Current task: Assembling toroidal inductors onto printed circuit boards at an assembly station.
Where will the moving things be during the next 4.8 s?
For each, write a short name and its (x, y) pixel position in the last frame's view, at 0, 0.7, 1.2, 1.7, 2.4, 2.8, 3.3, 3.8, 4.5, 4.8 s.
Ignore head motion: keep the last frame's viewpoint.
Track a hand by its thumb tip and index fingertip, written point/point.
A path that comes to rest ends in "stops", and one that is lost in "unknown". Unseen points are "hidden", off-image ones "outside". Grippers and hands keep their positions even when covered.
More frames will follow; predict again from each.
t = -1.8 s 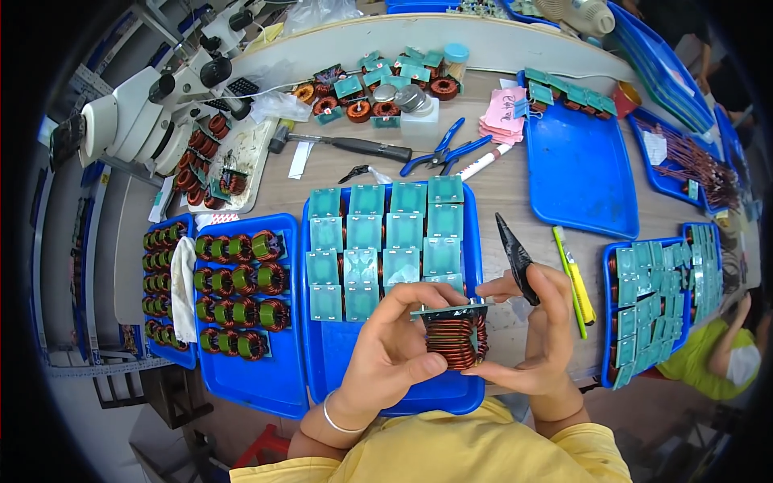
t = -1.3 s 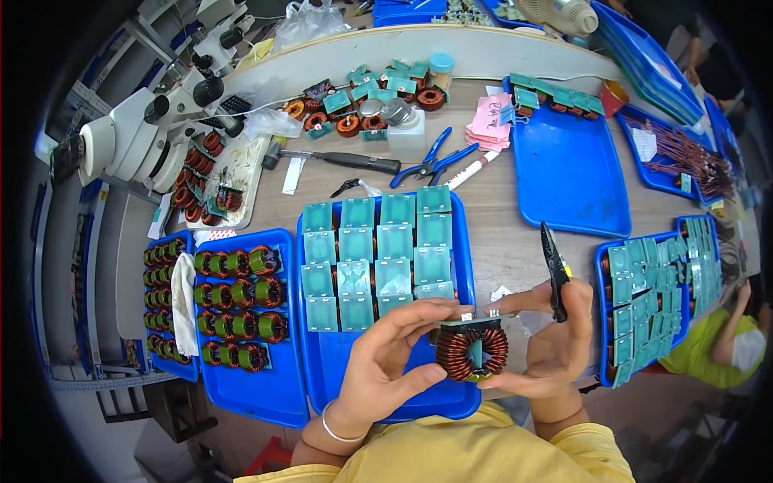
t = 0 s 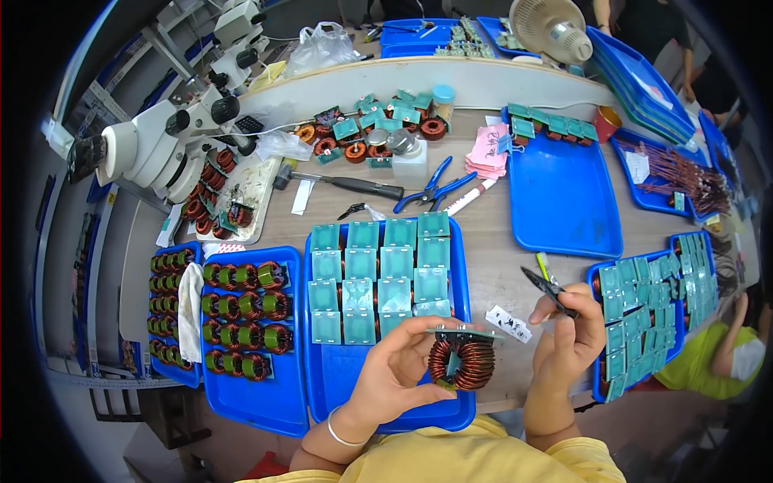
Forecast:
copper toroidal inductor on green board: (463, 359) (444, 387) (442, 397) (439, 396) (439, 395) (440, 388) (440, 384) (441, 382) (435, 379) (436, 378)
black pointed hand tool: (550, 291) (536, 297) (545, 310) (561, 321) (559, 342) (538, 394) (505, 407) (491, 395) (482, 387) (480, 387)
left hand: (460, 405)/(449, 323) (431, 433)/(424, 340) (437, 440)/(425, 353) (445, 434)/(423, 360) (442, 440)/(420, 352) (447, 423)/(423, 352) (450, 415)/(422, 355) (454, 415)/(419, 361) (449, 407)/(418, 361) (454, 407)/(416, 365)
right hand: (559, 320)/(558, 295) (547, 304)/(544, 281) (560, 314)/(555, 295) (574, 328)/(569, 309) (582, 345)/(573, 331) (553, 410)/(564, 385) (499, 424)/(520, 394) (481, 404)/(498, 390) (479, 396)/(490, 383) (481, 395)/(490, 385)

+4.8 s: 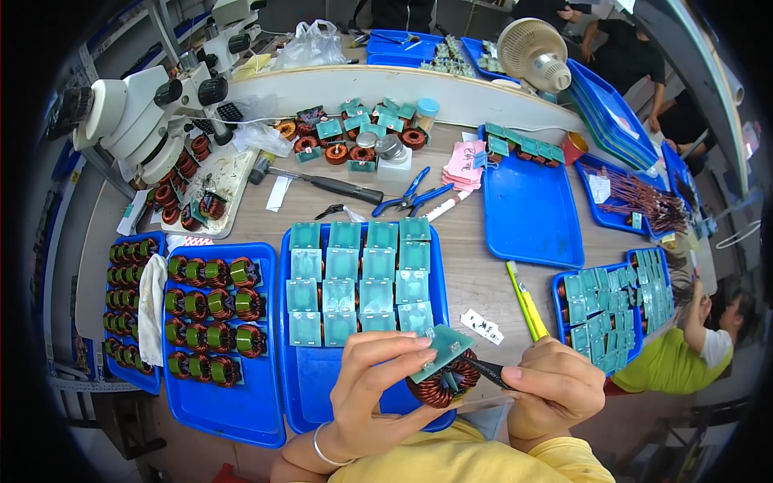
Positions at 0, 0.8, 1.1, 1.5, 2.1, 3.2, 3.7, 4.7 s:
copper toroidal inductor on green board: (443, 369) (443, 369) (442, 369) (443, 369) (444, 367) (453, 382) (453, 377) (446, 376)
black pointed hand tool: (492, 372) (496, 368) (490, 369) (489, 369) (472, 383) (501, 392) (482, 382) (479, 377)
right hand: (489, 381)/(505, 366) (490, 376)/(509, 361) (487, 380)/(504, 362) (487, 379)/(505, 362) (479, 388)/(491, 373) (491, 401)/(513, 385) (480, 395)/(494, 380) (480, 389)/(492, 374)

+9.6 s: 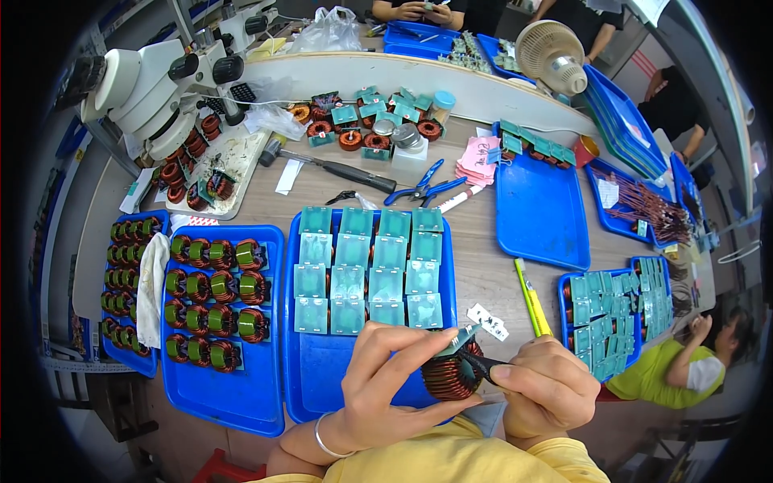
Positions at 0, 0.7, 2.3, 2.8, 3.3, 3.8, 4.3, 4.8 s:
copper toroidal inductor on green board: (453, 366) (466, 365) (461, 374) (474, 372) (479, 373) (480, 375) (488, 361) (461, 414)
black pointed hand tool: (487, 367) (514, 300) (523, 310) (526, 314) (543, 319) (554, 319) (545, 298) (530, 367)
left hand: (469, 393)/(451, 331) (466, 404)/(447, 327) (462, 405)/(464, 335) (466, 405)/(464, 336) (465, 408)/(460, 343) (469, 417)/(454, 337) (469, 388)/(468, 339) (445, 416)/(472, 429)
right hand: (485, 380)/(499, 364) (468, 402)/(518, 289) (477, 407)/(531, 299) (472, 399)/(535, 302) (479, 400)/(548, 310) (478, 410)/(561, 308) (480, 385)/(553, 293) (453, 431)/(539, 371)

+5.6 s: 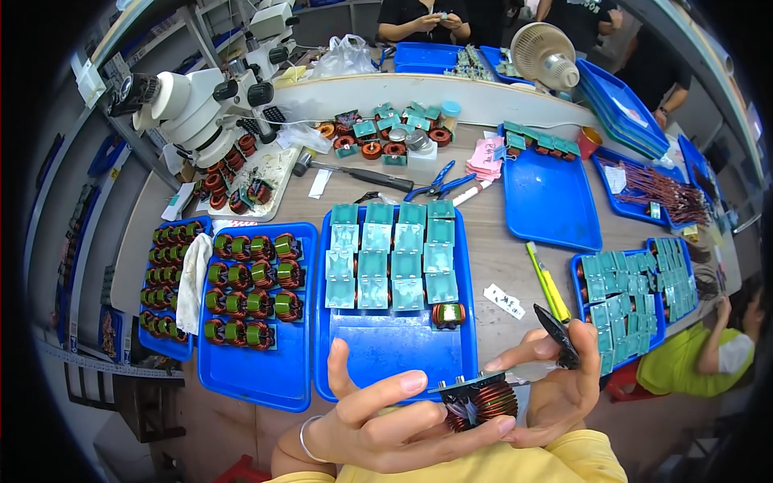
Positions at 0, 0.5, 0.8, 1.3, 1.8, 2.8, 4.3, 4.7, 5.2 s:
copper toroidal inductor on green board: (478, 402) (447, 372) (291, 343) (288, 346) stops
black pointed hand tool: (557, 334) (492, 291) (515, 266) (507, 276) (493, 298) (529, 288) (479, 245) (498, 241) (514, 241)
copper toroidal inductor on green board: (448, 315) (448, 315) (448, 315) (448, 315) (448, 315) (448, 306) (453, 275) (461, 265) (473, 262)
left hand: (466, 416)/(502, 434) (440, 384)/(462, 360) (310, 364)/(281, 326) (295, 363)/(286, 332) (417, 350)/(420, 321) (448, 309)/(442, 286) (453, 288)/(450, 262) (464, 275)/(456, 249) (472, 273)/(467, 237)
right hand: (478, 440)/(573, 316) (453, 390)/(500, 272) (491, 336)/(521, 248) (488, 339)/(514, 265) (476, 334)/(500, 286) (510, 324)/(530, 282) (456, 298)/(478, 236) (467, 286)/(504, 234) (478, 289)/(520, 229)

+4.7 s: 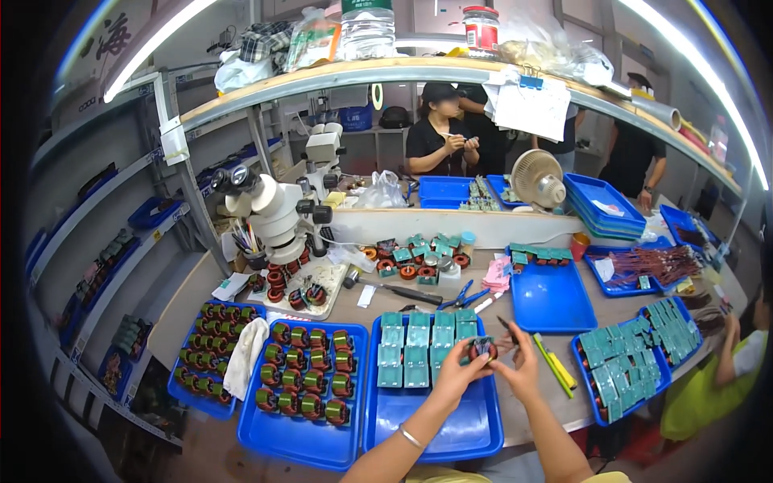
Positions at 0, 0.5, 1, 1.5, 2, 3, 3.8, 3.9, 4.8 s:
black pointed hand tool: (508, 328) (519, 324) (514, 314) (505, 317) (523, 328) (528, 338) (516, 346) (514, 346) (521, 337)
copper toroidal inductor on green board: (482, 350) (491, 344) (486, 344) (477, 348) (488, 364) (492, 363) (485, 368) (483, 370) (490, 369)
left hand: (485, 356)/(477, 341) (491, 350)/(485, 329) (489, 355)/(479, 326) (483, 364)/(467, 329) (491, 380)/(479, 342) (479, 369)/(484, 345) (472, 363)/(482, 349) (467, 360)/(479, 350) (493, 379)/(487, 344)
right hand: (488, 365)/(512, 323) (496, 363)/(522, 315) (493, 361)/(520, 305) (485, 364)/(507, 310) (493, 383)/(524, 322) (491, 389)/(529, 329) (485, 388)/(518, 339) (484, 392)/(514, 340) (493, 391)/(523, 328)

